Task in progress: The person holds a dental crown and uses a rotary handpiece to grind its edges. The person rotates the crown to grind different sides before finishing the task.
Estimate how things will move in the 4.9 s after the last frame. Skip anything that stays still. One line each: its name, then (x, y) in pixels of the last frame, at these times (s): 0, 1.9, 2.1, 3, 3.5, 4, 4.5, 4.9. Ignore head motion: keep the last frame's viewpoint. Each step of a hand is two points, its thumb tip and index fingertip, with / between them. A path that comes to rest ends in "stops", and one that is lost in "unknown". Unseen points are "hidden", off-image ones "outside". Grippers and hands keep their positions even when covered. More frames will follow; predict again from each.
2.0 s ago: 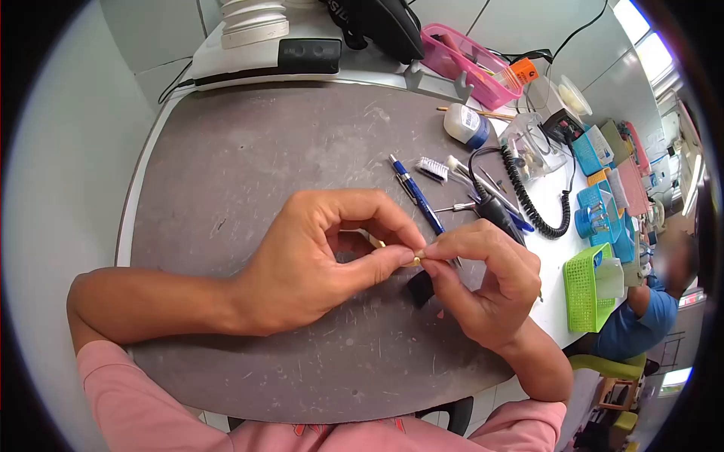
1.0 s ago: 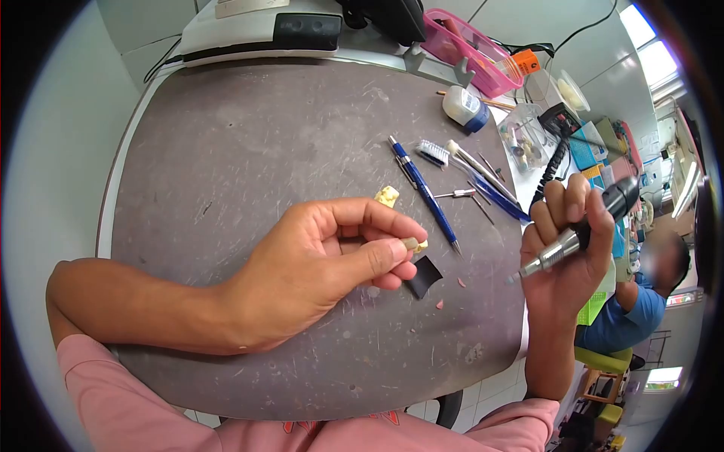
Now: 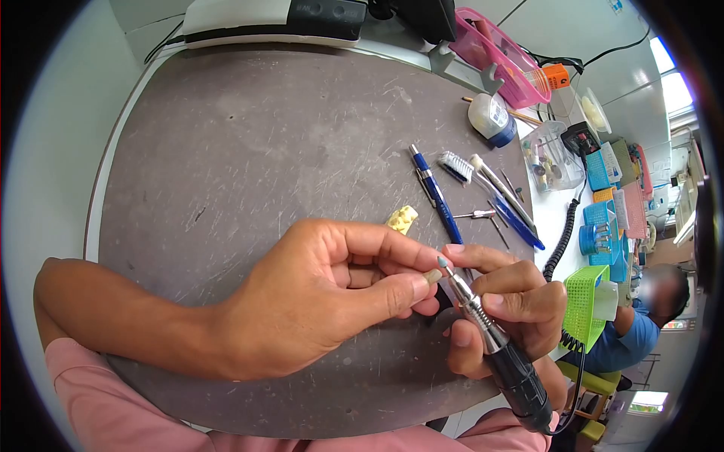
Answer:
right hand: (439, 327)/(493, 296) (438, 336)/(496, 301) (436, 337)/(491, 304) (432, 338)/(487, 311) (432, 337)/(486, 314) (431, 338)/(485, 316) (432, 339)/(486, 313) (434, 335)/(489, 309)

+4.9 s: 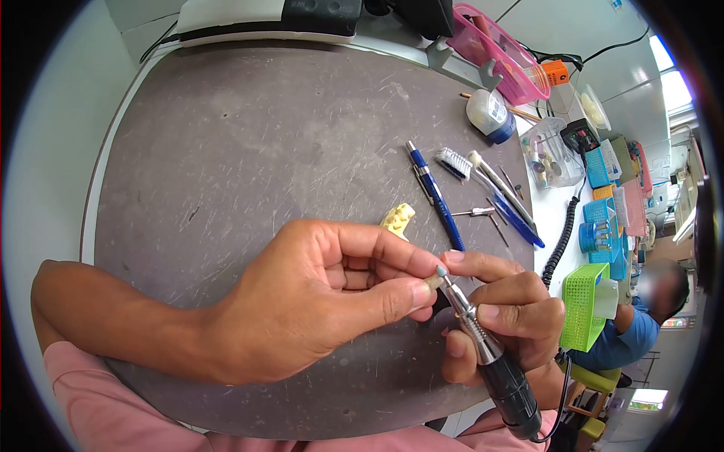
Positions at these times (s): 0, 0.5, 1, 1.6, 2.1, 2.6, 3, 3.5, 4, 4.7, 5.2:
black and silver rotary handpiece: (496, 359) (496, 359) (495, 359) (493, 362) (494, 363) (503, 360) (499, 361) (494, 365) (492, 365) (503, 357) (513, 358)
right hand: (432, 336)/(489, 310) (432, 335)/(490, 309) (430, 336)/(487, 309) (429, 337)/(485, 314) (429, 340)/(483, 316) (440, 340)/(496, 309) (432, 343)/(489, 313) (430, 342)/(483, 318) (428, 344)/(482, 319) (441, 337)/(498, 306) (452, 339)/(508, 306)

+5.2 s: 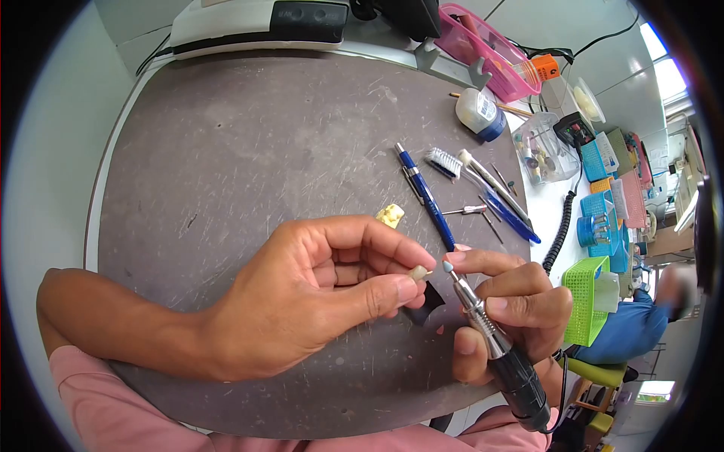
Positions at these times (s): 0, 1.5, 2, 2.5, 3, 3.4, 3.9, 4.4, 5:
black and silver rotary handpiece: (503, 354) (498, 355) (495, 356) (496, 353) (491, 358) stops
left hand: (406, 290)/(419, 263) (410, 280)/(420, 267) stops
right hand: (442, 336)/(496, 301) (439, 335)/(483, 305) (430, 338)/(480, 308) stops

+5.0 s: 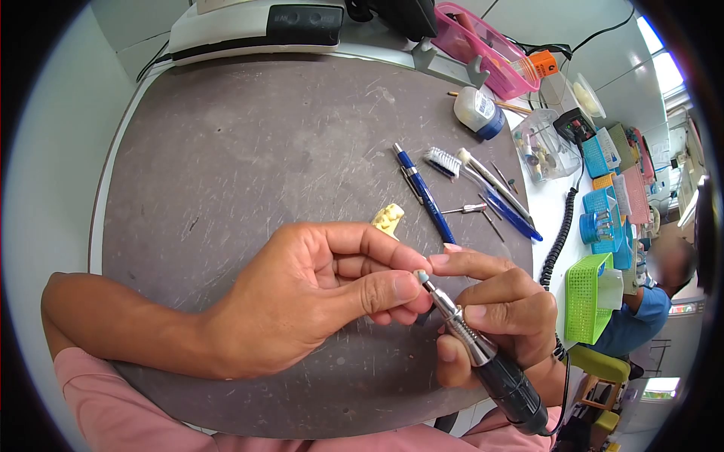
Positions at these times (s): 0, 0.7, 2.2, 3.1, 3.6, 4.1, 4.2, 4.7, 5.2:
left hand: (411, 277)/(414, 269) (409, 277)/(418, 267) (410, 279)/(421, 268) (406, 292)/(417, 268) (408, 291)/(416, 270) unknown

